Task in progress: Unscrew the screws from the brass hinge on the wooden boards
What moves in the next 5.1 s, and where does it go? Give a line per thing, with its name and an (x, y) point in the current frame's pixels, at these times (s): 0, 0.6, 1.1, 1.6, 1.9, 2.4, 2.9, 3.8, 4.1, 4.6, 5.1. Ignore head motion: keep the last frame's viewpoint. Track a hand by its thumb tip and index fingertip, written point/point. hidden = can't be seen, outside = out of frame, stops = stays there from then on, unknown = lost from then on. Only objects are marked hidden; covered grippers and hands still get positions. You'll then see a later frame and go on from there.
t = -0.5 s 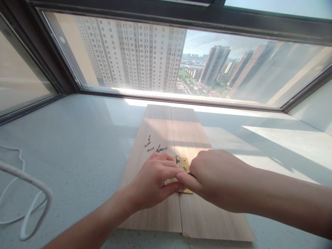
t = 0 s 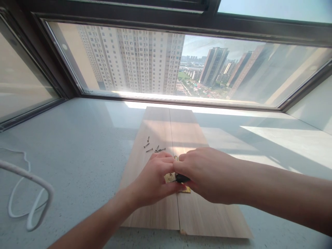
black-handled screwdriver: (182, 178) (213, 173) (209, 176) (212, 185) (214, 189) (208, 180) (185, 176) (181, 174) (176, 172) (174, 171) (173, 166)
left hand: (186, 187)/(187, 183) (148, 160)/(149, 156) (147, 162)/(149, 159) (146, 163)/(148, 160) (146, 163)/(148, 160) (147, 165)/(149, 163) (147, 165)/(149, 164) (146, 166)/(149, 165) (150, 170)/(152, 165) (174, 178)/(174, 152) (172, 174)/(174, 152)
right hand: (187, 184)/(188, 183) (211, 174)/(223, 185) (209, 177)/(217, 186) (214, 190)/(220, 195) (216, 193)/(221, 197) (211, 184)/(207, 188) (187, 177)/(190, 188) (175, 171)/(193, 181) (170, 173)/(185, 178) (189, 153)/(188, 168) (232, 149)/(222, 167)

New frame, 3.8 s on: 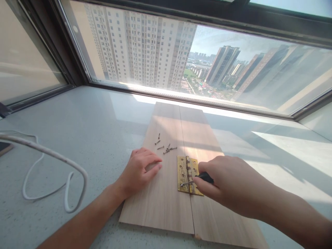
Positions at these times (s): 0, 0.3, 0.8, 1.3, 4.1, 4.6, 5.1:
black-handled screwdriver: (201, 178) (196, 176) (195, 175) (193, 169) stops
left hand: (160, 165)/(163, 164) (165, 170)/(166, 165) (195, 182)/(195, 154) (192, 178)/(194, 154) (191, 176)/(198, 158) stops
right hand: (195, 175)/(216, 188) (189, 176)/(207, 184) (220, 160)/(214, 175) (261, 158)/(251, 177) unknown

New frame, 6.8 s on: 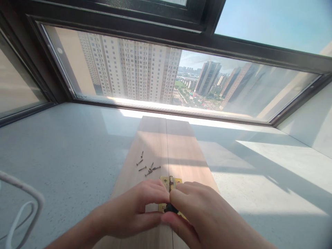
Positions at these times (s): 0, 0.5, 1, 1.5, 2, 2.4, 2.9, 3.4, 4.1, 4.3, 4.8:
black-handled screwdriver: (170, 208) (173, 205) (172, 211) (176, 206) (173, 208) (174, 210) (179, 200) (177, 209) (177, 211) (176, 207) (177, 205)
left hand: (179, 224)/(179, 226) (182, 222)/(169, 221) (182, 226)/(179, 226) (179, 224)/(173, 216) (180, 229)/(182, 227) (183, 238)/(186, 216) (176, 214)/(174, 215) (178, 221)/(183, 224) (181, 227)/(180, 224) (182, 225)/(174, 222) (181, 219)/(184, 220)
right hand: (166, 213)/(166, 214) (168, 203)/(176, 209) (163, 220)/(175, 213) (171, 207)/(179, 212) (171, 214)/(170, 215) (181, 216)/(179, 226) (172, 200)/(188, 213) (178, 215)/(179, 217) (180, 218)/(176, 224) (173, 216)/(183, 217) (177, 207)/(181, 216)

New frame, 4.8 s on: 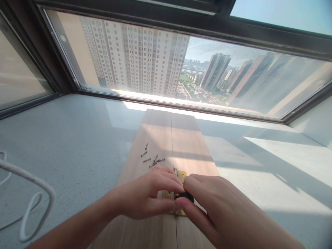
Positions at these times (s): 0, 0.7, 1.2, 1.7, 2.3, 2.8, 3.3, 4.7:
black-handled screwdriver: (184, 197) (189, 197) (183, 202) (183, 198) (183, 195) (181, 199) (181, 204) (180, 197)
left hand: (188, 211)/(191, 213) (189, 219)/(191, 208) (189, 220)/(192, 215) (192, 216)/(179, 205) (190, 216)/(183, 210) (190, 220)/(187, 214) (187, 212)/(188, 213) (188, 214)/(181, 204)
right hand: (183, 199)/(188, 208) (187, 200)/(196, 216) (189, 208)/(185, 209) (184, 199)/(188, 208) (179, 199)/(193, 209) (189, 211)/(173, 205) (184, 206)/(182, 215) (184, 210)/(181, 212)

